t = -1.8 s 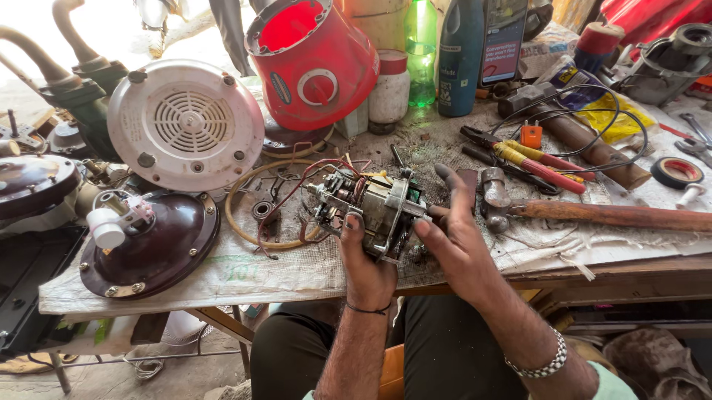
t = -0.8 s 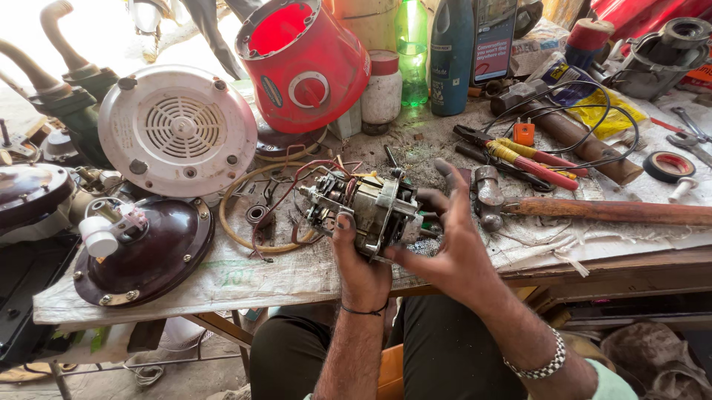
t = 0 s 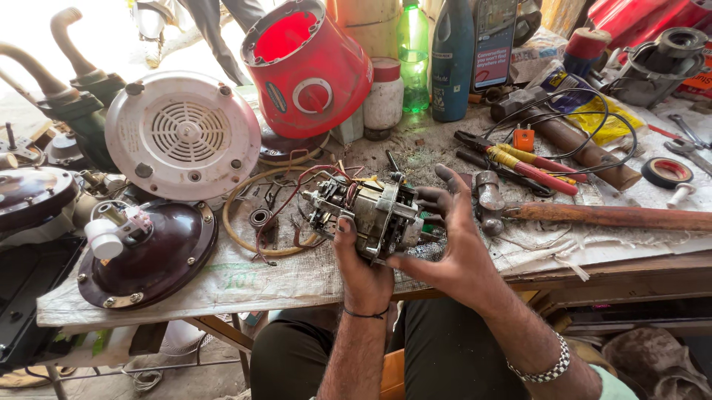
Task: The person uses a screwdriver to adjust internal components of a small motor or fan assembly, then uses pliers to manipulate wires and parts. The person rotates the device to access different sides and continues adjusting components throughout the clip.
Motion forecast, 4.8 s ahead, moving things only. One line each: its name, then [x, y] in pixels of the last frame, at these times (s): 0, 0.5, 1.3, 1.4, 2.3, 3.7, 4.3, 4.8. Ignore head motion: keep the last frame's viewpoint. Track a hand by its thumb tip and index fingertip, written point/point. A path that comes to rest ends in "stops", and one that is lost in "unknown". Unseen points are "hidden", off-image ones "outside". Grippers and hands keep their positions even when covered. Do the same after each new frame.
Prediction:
small metal electric motor with wires: [366, 217] [365, 217] [381, 206] [379, 209] [409, 181] [413, 196] stops
pliers with red and yellow handles: [516, 160] [516, 160] [516, 160] [516, 160] [534, 120] [469, 115] [458, 131] [583, 8]
left hand: [339, 224]/[372, 210] [342, 228]/[372, 215] [348, 227]/[385, 194] [346, 221]/[378, 197] [371, 182]/[406, 173] [384, 193]/[387, 186] [377, 188]/[369, 182] [375, 192]/[359, 198]
right hand: [392, 259]/[441, 171] [398, 247]/[437, 174] [433, 222]/[438, 178] [456, 193]/[456, 163] [530, 112]/[536, 123] [477, 128]/[476, 92] [469, 138]/[465, 114] [536, 43]/[535, 28]

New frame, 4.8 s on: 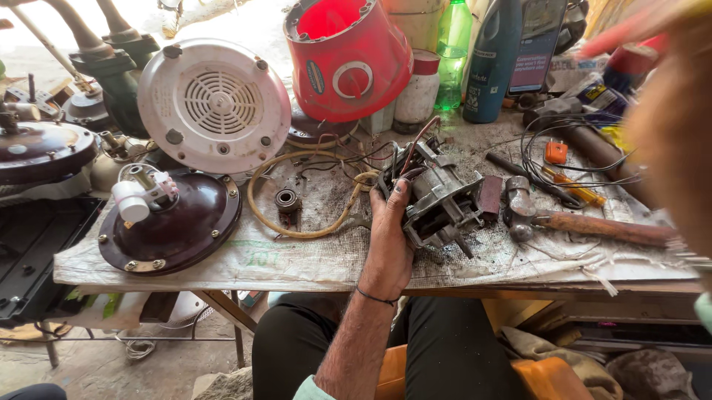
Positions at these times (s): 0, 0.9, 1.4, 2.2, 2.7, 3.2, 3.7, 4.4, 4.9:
small metal electric motor with wires: [432, 196] [415, 196] [399, 198] [399, 198] [398, 198] [397, 197] [397, 196] [401, 194] [404, 205]
pliers with red and yellow handles: [662, 17] [563, 169] [561, 174] stops
screwdriver with green and yellow handle: hidden hidden [451, 222] [451, 222] [451, 222] [451, 222] [451, 222] [454, 175] [514, 228]
left hand: [399, 187]/[376, 191] [392, 192]/[364, 186] [375, 201]/[343, 208] [376, 202]/[343, 205] [372, 201]/[342, 207] [370, 200]/[353, 188] [373, 199]/[342, 210] [386, 200]/[346, 201] [400, 181]/[359, 188]
right hand: [602, 49]/[599, 34] [544, 180]/[568, 137] [408, 236]/[460, 174] [414, 242]/[476, 172] [412, 234]/[477, 166] [416, 237]/[476, 165] [407, 236]/[471, 165] [461, 183]/[473, 170] [528, 257]/[521, 226]

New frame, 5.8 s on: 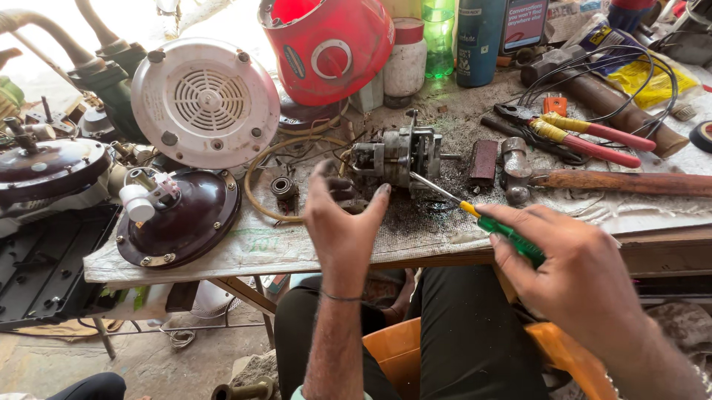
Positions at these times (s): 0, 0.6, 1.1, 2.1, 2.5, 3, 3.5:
small metal electric motor with wires: [397, 159] [398, 164] [400, 162] [405, 166] [409, 170] [385, 175] [375, 198]
screwdriver with green and yellow handle: [478, 216] [476, 210] [474, 203] [473, 183] [483, 192] [456, 214] [488, 197]
left hand: [383, 189]/[330, 164] [400, 183]/[358, 155] [400, 185]/[360, 154] [396, 217]/[407, 114] [413, 215]/[407, 116] [369, 217]/[383, 135] [351, 233]/[401, 141]
right hand: [494, 243]/[482, 206] [491, 237]/[482, 200] [489, 229]/[479, 196] [521, 210]/[464, 181] [531, 218]/[471, 196] [491, 248]/[449, 208] [489, 231]/[479, 184]

